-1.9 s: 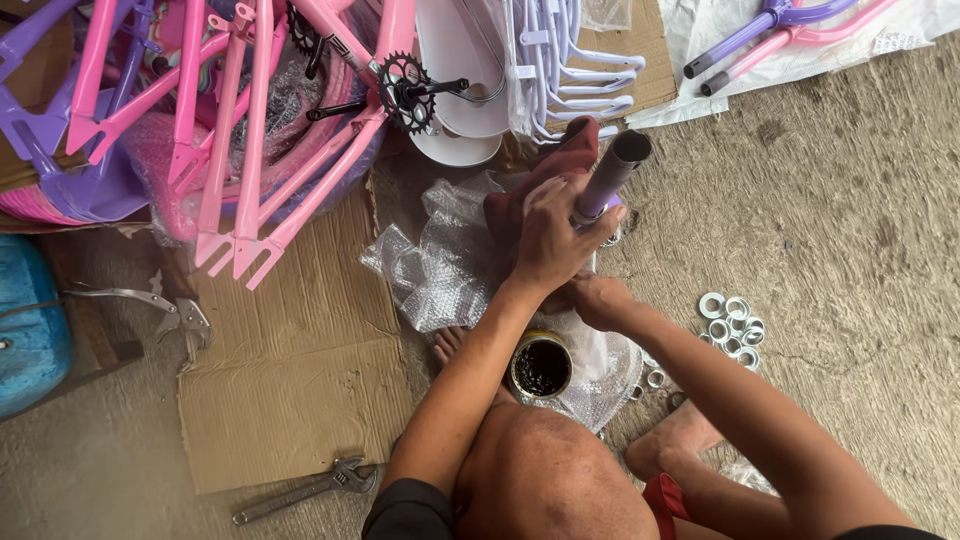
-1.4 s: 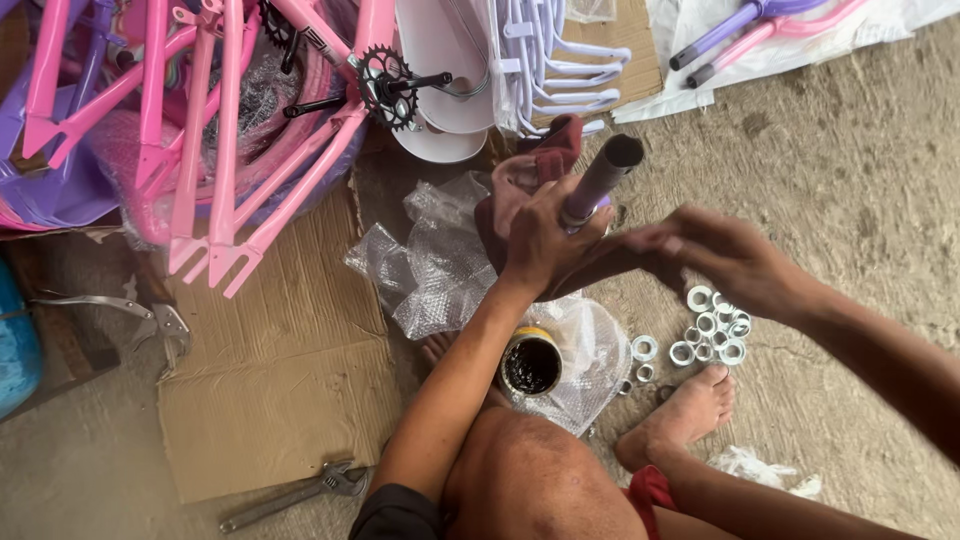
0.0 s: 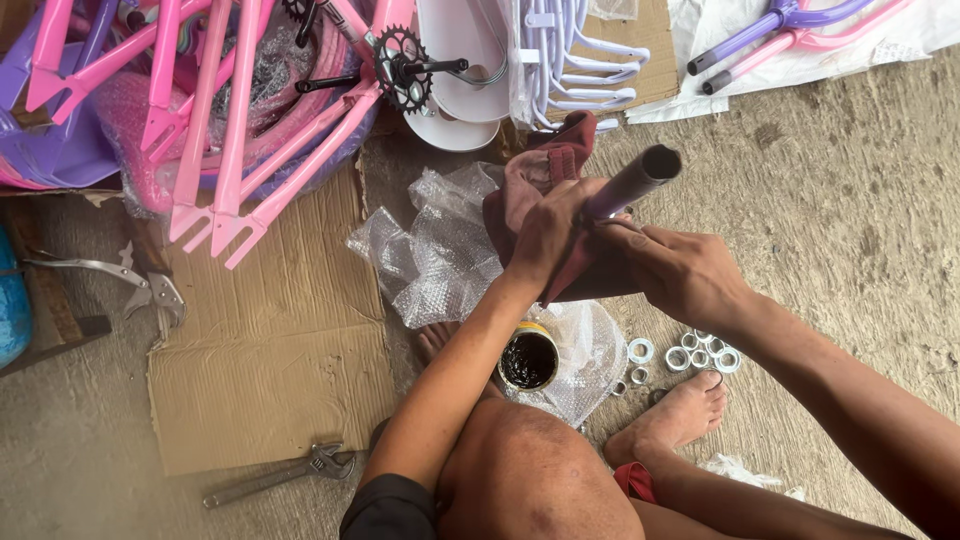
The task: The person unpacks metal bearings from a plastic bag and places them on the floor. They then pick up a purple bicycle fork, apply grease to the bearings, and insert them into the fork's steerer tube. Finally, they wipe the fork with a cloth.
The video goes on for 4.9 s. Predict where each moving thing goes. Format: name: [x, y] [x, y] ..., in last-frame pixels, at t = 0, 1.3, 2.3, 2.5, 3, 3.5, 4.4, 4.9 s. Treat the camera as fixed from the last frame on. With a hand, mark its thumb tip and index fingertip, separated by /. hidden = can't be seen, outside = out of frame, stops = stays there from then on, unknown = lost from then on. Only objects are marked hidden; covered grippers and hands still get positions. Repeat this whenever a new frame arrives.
purple bicycle fork: [603, 207] [603, 230] [586, 226] [571, 225] [555, 207] [540, 170] [634, 242] [630, 254]
maroon cloth: [562, 225] [546, 221] [554, 223] [554, 236] [554, 280] [681, 305] [755, 216] [753, 196]
left hand: [618, 219]/[617, 183] [631, 240]/[620, 201] [601, 226]/[592, 188] [586, 214]/[586, 213] [573, 189]/[575, 194] [554, 139]/[574, 153] [690, 256]/[677, 216] [656, 258]/[628, 251]
right hand: [627, 264]/[600, 227] [632, 334]/[612, 311] [553, 254]/[573, 215] [581, 277]/[603, 192] [580, 302]/[584, 264] [793, 314]/[766, 314] [759, 221]/[733, 192] [917, 29]/[821, 58]

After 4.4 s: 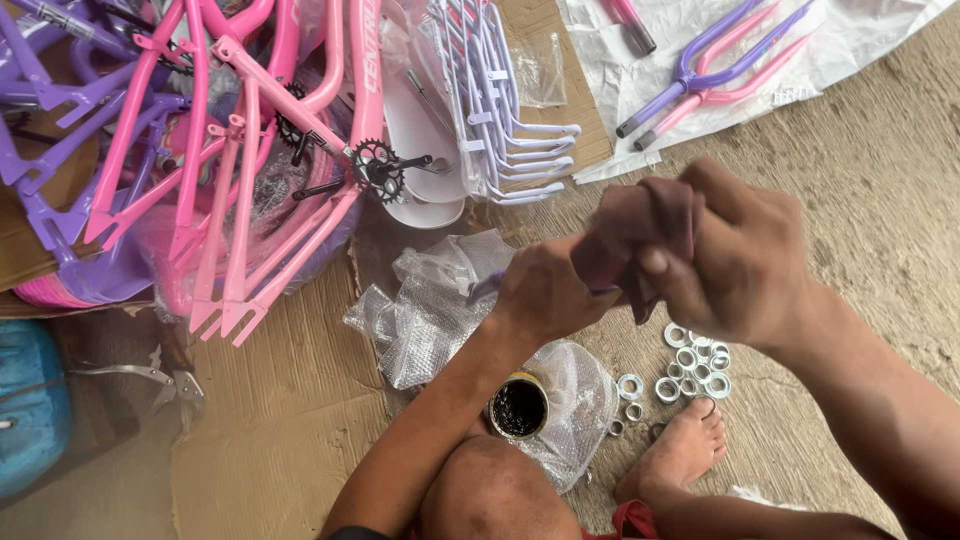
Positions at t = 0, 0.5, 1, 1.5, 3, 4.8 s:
purple bicycle fork: [578, 279] [579, 290] [566, 286] [555, 286] [513, 269] hidden
maroon cloth: [638, 237] [659, 224] [650, 206] [637, 243] [611, 282] hidden
purple bicycle frame: [53, 75] [53, 75] [53, 75] [53, 75] [53, 75] outside
left hand: [627, 283]/[609, 252] [602, 290]/[577, 288] [581, 291]/[562, 282] [576, 286]/[552, 287] [523, 272]/[506, 275] [95, 22]/[129, 55]
right hand: [636, 240]/[623, 222] [734, 85]/[680, 114] [696, 200]/[665, 205] [693, 154]/[649, 183] [640, 283]/[625, 264] unknown

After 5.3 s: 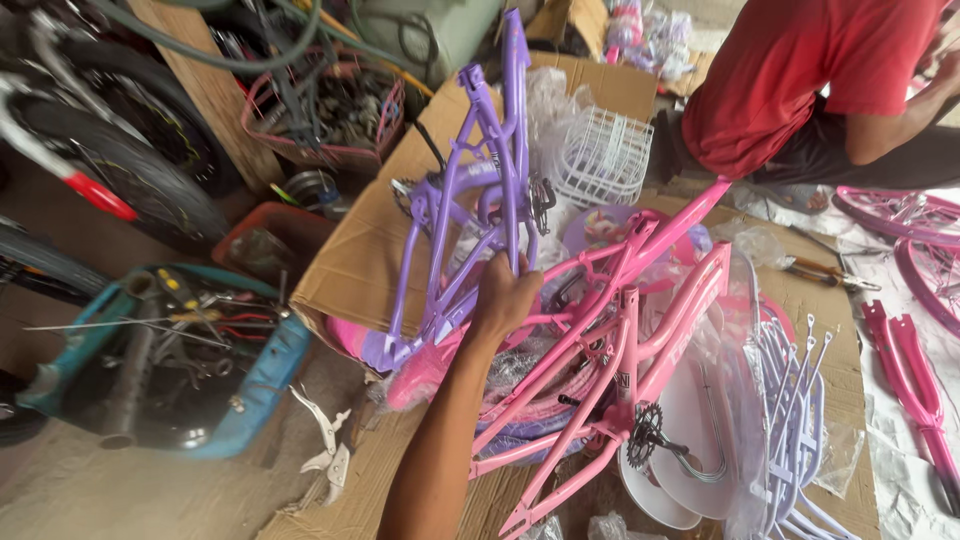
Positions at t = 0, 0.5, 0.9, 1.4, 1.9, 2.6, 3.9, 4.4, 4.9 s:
purple bicycle frame: [480, 187] [586, 132] [958, 376] outside outside outside outside outside outside
left hand: [539, 267]/[529, 269] [579, 391]/[563, 381] outside outside outside outside outside outside outside

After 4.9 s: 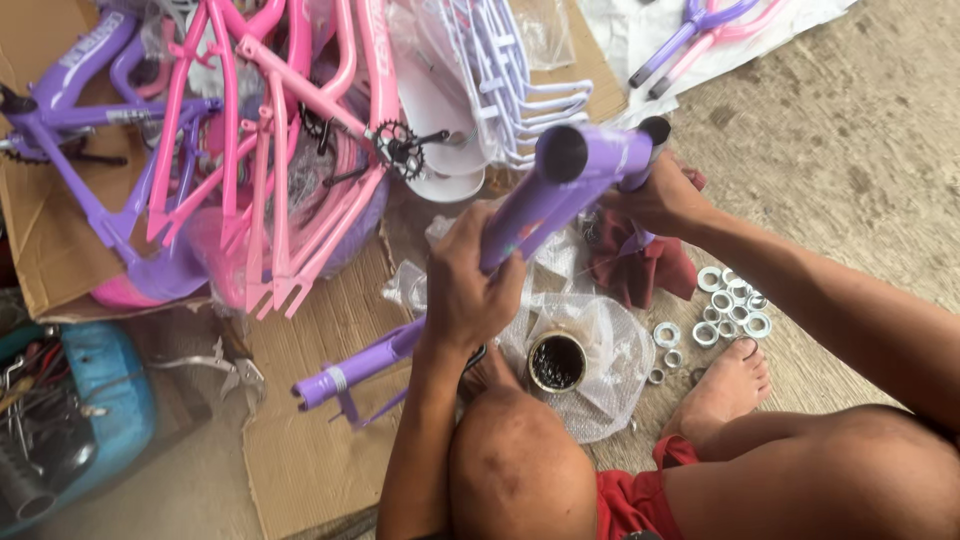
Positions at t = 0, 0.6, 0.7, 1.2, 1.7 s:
purple bicycle fork: [636, 183] [634, 199] [641, 201] [658, 190] [606, 173]
purple bicycle frame: [502, 247] [516, 252] [522, 250] [532, 249] [452, 255]
left hand: [510, 245]/[509, 223] [524, 258]/[518, 232] [529, 259]/[525, 234] [537, 259]/[532, 237] [454, 271]/[441, 255]
right hand: [594, 194]/[589, 170] [607, 209]/[605, 193] [610, 207]/[610, 190] [621, 208]/[625, 168] [605, 193]/[599, 170]

